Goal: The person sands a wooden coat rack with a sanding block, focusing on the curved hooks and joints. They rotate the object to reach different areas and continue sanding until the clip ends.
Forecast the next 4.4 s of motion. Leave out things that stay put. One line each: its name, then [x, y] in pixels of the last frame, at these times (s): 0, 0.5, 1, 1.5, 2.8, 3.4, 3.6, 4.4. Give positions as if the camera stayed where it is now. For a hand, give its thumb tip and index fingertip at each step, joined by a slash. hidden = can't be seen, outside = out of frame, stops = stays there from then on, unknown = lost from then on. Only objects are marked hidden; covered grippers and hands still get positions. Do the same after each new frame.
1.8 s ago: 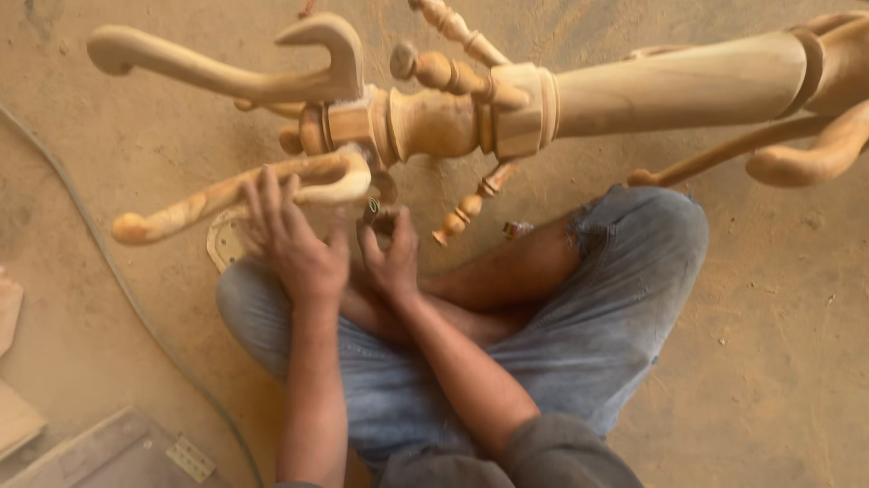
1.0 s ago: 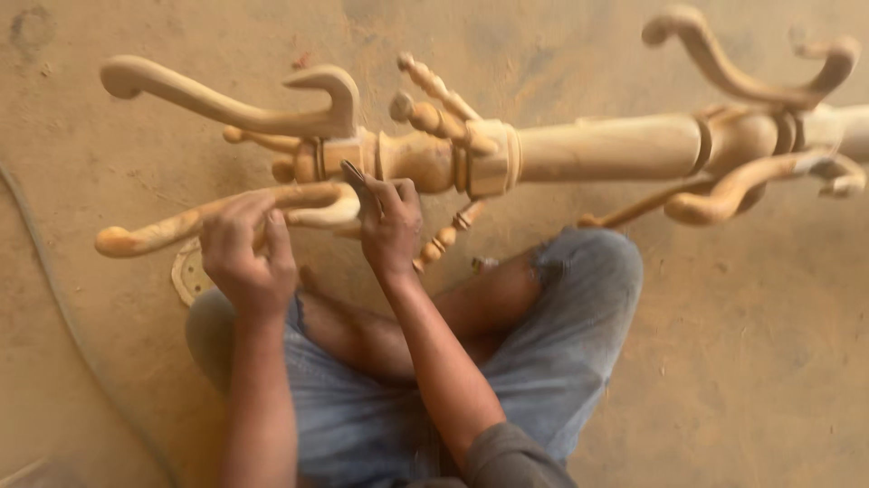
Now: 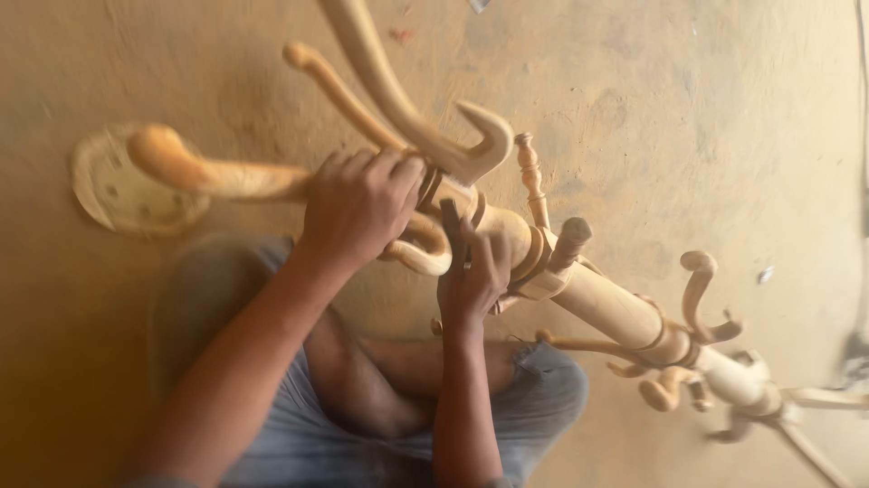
wooden coat rack: [611, 309] [614, 304] [611, 307] [609, 310] [610, 315] [604, 310] [603, 310] [599, 275]
small dark sanding block: [452, 224] [479, 244] [472, 222] [461, 226] [450, 246] [559, 326] [575, 233] [576, 147]
left hand: [414, 180]/[411, 163] [442, 190]/[427, 159] [426, 167]/[417, 147] [404, 178]/[412, 144] [394, 179]/[404, 150] [385, 172]/[397, 159] [369, 179]/[390, 159] [308, 193]/[307, 153]
right hand: [463, 233]/[465, 233] [490, 248]/[490, 230] [476, 237]/[478, 231] [467, 246]/[468, 248] [456, 235]/[464, 259] [560, 325]/[567, 317] [577, 239]/[570, 238] [580, 156]/[572, 155]

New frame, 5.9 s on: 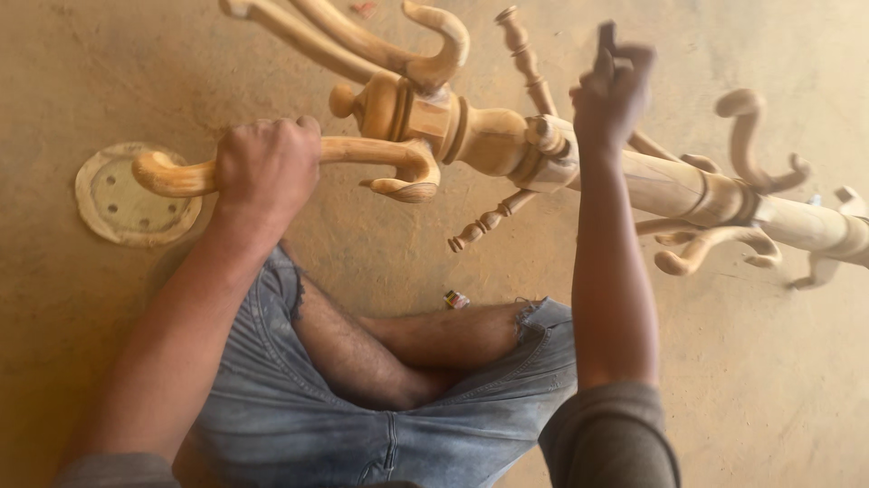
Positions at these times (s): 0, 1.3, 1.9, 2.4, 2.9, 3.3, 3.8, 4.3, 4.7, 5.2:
wooden coat rack: [661, 186] [647, 181] [472, 156] [463, 148] [440, 139] [426, 134] [430, 132] [437, 132] stops
small dark sanding block: [606, 47] [690, 180] [541, 176] [359, 192] [225, 50] [246, 37] [226, 24] [271, 51] [230, 24] [166, 20]
left hand: [299, 141]/[291, 146] [281, 94]/[269, 93] [8, 11]/outside [47, 48]/[35, 24] [47, 21]/[25, 26] [49, 14]/[48, 21] [48, 9]/[42, 17] [60, 12]/[38, 20] [71, 15]/[45, 20] [52, 21]/[41, 41]
right hand: [603, 53]/[610, 54] [677, 191]/[684, 186] [529, 181]/[533, 168] [367, 202]/[360, 185] [218, 34]/[228, 35] [240, 29]/[250, 33] [226, 24]/[231, 16] [280, 45]/[266, 40] [222, 3]/[217, 2] [186, 27]/[161, 15]

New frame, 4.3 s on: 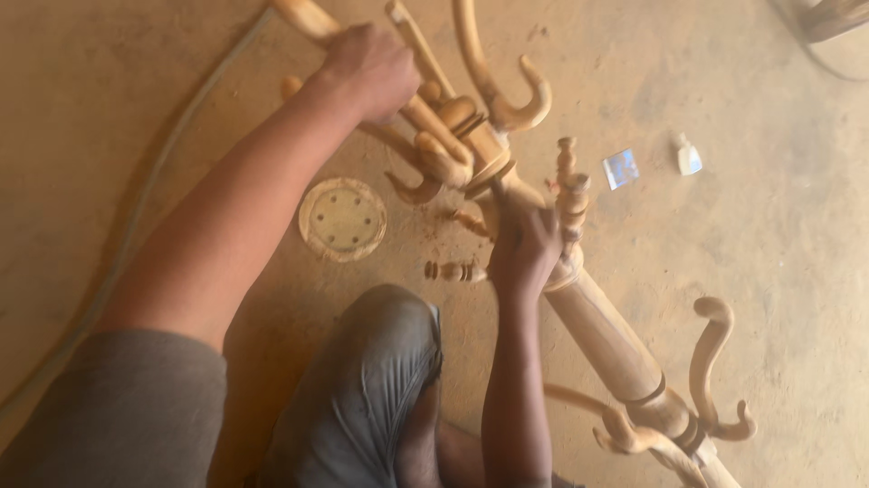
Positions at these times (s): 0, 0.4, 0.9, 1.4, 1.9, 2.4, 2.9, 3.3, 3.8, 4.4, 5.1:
small dark sanding block: [500, 199] [482, 167] [454, 149] [500, 189] [454, 144] [471, 151] [485, 156] [488, 153] [513, 226] [469, 191] [451, 209]
left hand: [377, 94]/[363, 92] [381, 99]/[366, 94] [367, 95]/[352, 101] [372, 94]/[360, 101] [371, 82]/[361, 98] [384, 98]/[380, 100] [373, 289]/[358, 234] [375, 295]/[360, 240] [373, 291]/[361, 242] [362, 291]/[350, 243] [365, 288]/[353, 242]
right hand: [510, 201]/[501, 191] [487, 155]/[484, 152] [462, 159]/[454, 146] [502, 197]/[508, 183] [474, 160]/[466, 148] [481, 167]/[480, 152] [492, 155]/[493, 156] [494, 151]/[495, 155] [515, 239]/[524, 226] [482, 179]/[511, 155] [470, 196]/[478, 182]

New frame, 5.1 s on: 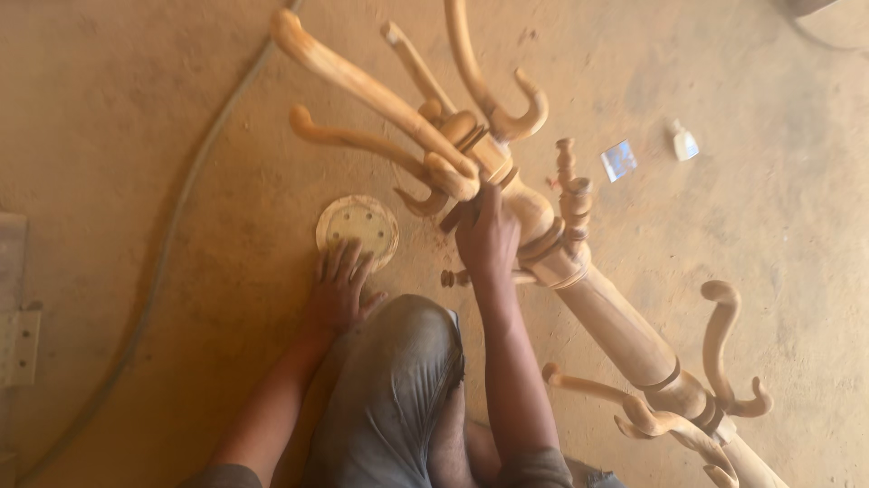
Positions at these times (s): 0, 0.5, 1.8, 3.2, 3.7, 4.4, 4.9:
wooden coat rack: [621, 329] [621, 329] [617, 337] [604, 333] stops
small dark sanding block: [459, 214] [470, 274] [455, 195] [407, 191] hidden hidden [397, 188]
left hand: [381, 296]/[366, 253] [399, 259]/[399, 245] [434, 208]/[437, 220] [391, 192]/[383, 193] unknown
right hand: [476, 200]/[482, 186] [480, 276]/[493, 265] [531, 302]/[595, 279] [530, 293]/[582, 280] [535, 295]/[586, 285] [536, 299]/[585, 285] [530, 288]/[579, 285]

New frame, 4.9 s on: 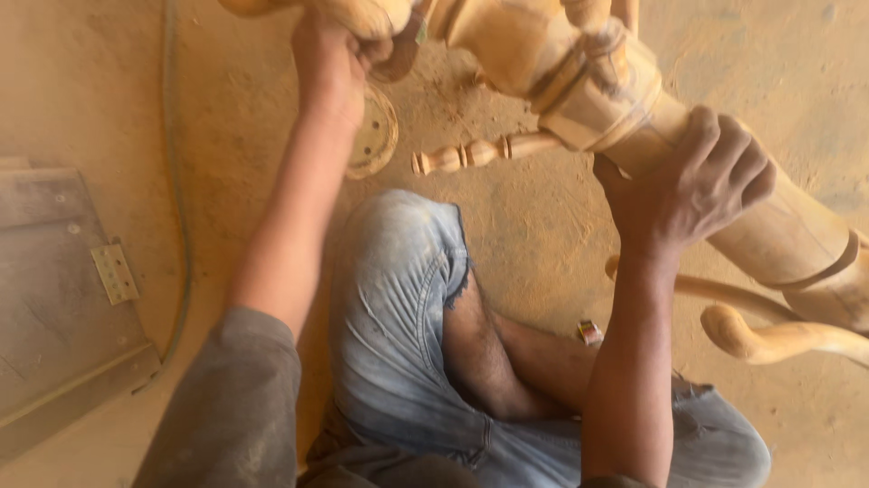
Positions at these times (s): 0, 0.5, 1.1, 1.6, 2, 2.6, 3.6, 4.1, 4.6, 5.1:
wooden coat rack: [733, 203] [735, 192] [737, 194] [737, 194] [734, 194] [739, 187] [702, 194] [704, 218] [672, 164] [682, 127]
small dark sanding block: [391, 41] [441, 96] [521, 266] [588, 169] [572, 144] [614, 132] [522, 215] [549, 327] [578, 352] [686, 366]
left hand: [372, 1]/outside [436, 81]/[421, 57] [530, 242]/[509, 229] [541, 125]/[520, 114] [520, 141]/[507, 122] [526, 138]/[532, 105] [510, 154]/[510, 123] [629, 299]/[667, 254] [730, 290]/[755, 266] [678, 229]/[696, 216]
right hand: [612, 146]/[695, 123] [620, 147]/[694, 111] [550, 233]/[579, 210] [594, 193]/[596, 179] [583, 168]/[589, 157] [615, 168]/[640, 146] [533, 241]/[552, 220] [547, 348]/[561, 340] [573, 366]/[587, 358] [665, 369]/[682, 364]

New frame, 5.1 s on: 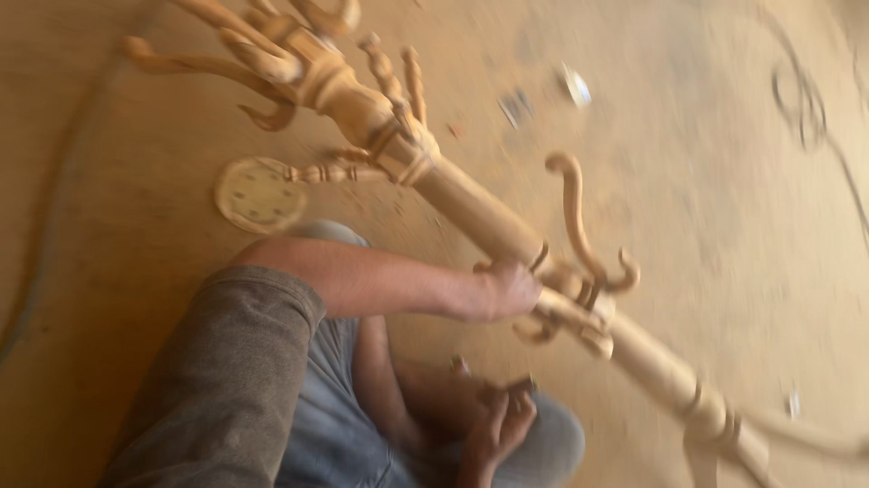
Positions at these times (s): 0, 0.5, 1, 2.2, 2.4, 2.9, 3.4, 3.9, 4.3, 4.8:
wooden coat rack: [482, 220] [390, 182] stops
small dark sanding block: [516, 388] [513, 387] [551, 371] [622, 350] [558, 324] [549, 276] [562, 292] [558, 281] [615, 340] [558, 293]
left hand: [493, 286]/[502, 278] [418, 268]/[427, 257] [479, 430]/[487, 409] outside outside outside outside [494, 474]/[537, 480] [489, 483]/outside [528, 386]/[526, 379]
right hand: [504, 392]/[514, 388] [505, 391]/[518, 381] [549, 371]/[559, 365] [607, 352]/[609, 359] [566, 334]/[577, 328] [553, 303]/[550, 272] [553, 319]/[562, 272] [555, 314]/[557, 263] [621, 365]/[615, 342] [559, 300]/[563, 316]

